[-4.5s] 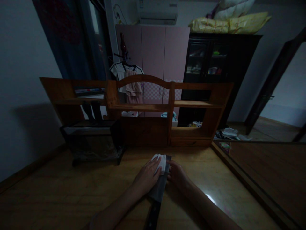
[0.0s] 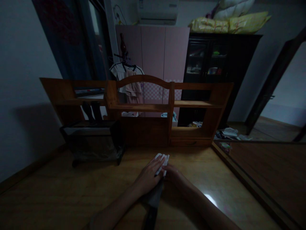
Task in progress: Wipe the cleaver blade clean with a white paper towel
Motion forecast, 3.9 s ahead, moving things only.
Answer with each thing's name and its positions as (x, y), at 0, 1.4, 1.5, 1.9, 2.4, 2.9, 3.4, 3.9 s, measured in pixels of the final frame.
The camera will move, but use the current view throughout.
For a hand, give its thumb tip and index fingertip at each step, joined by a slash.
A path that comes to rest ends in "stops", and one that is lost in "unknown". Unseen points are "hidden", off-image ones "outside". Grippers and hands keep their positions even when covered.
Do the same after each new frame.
white paper towel: (163, 162) (156, 160) (155, 159) (162, 162) (158, 161) stops
left hand: (164, 170)/(168, 158) (159, 165)/(161, 155) (158, 164)/(160, 154) (163, 169)/(165, 158) (160, 166)/(161, 156) stops

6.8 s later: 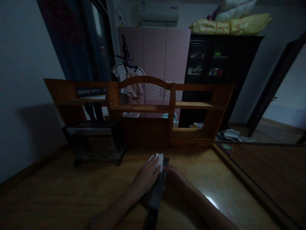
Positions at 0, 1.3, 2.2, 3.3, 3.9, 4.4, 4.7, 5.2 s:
white paper towel: (158, 161) (158, 161) (165, 163) (166, 164) (159, 161) (163, 163) (165, 163) (160, 162)
left hand: (161, 167)/(161, 157) (160, 167)/(162, 157) (166, 172)/(170, 161) (166, 172)/(170, 160) (160, 166)/(161, 156) (164, 171)/(166, 158) (166, 174)/(169, 160) (161, 167)/(163, 158)

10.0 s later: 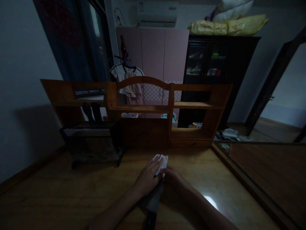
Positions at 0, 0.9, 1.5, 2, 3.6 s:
left hand: (163, 171)/(165, 158) (158, 165)/(161, 158) stops

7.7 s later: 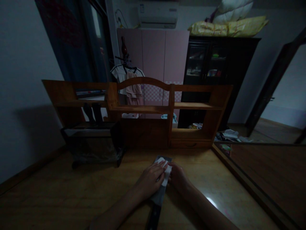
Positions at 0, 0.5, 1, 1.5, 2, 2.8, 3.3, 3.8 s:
left hand: (164, 175)/(170, 167) (163, 175)/(169, 168) (159, 169)/(162, 161) (164, 175)/(170, 168) (162, 173)/(168, 165) (163, 173)/(169, 165) (162, 173)/(168, 164) (161, 172)/(167, 163)

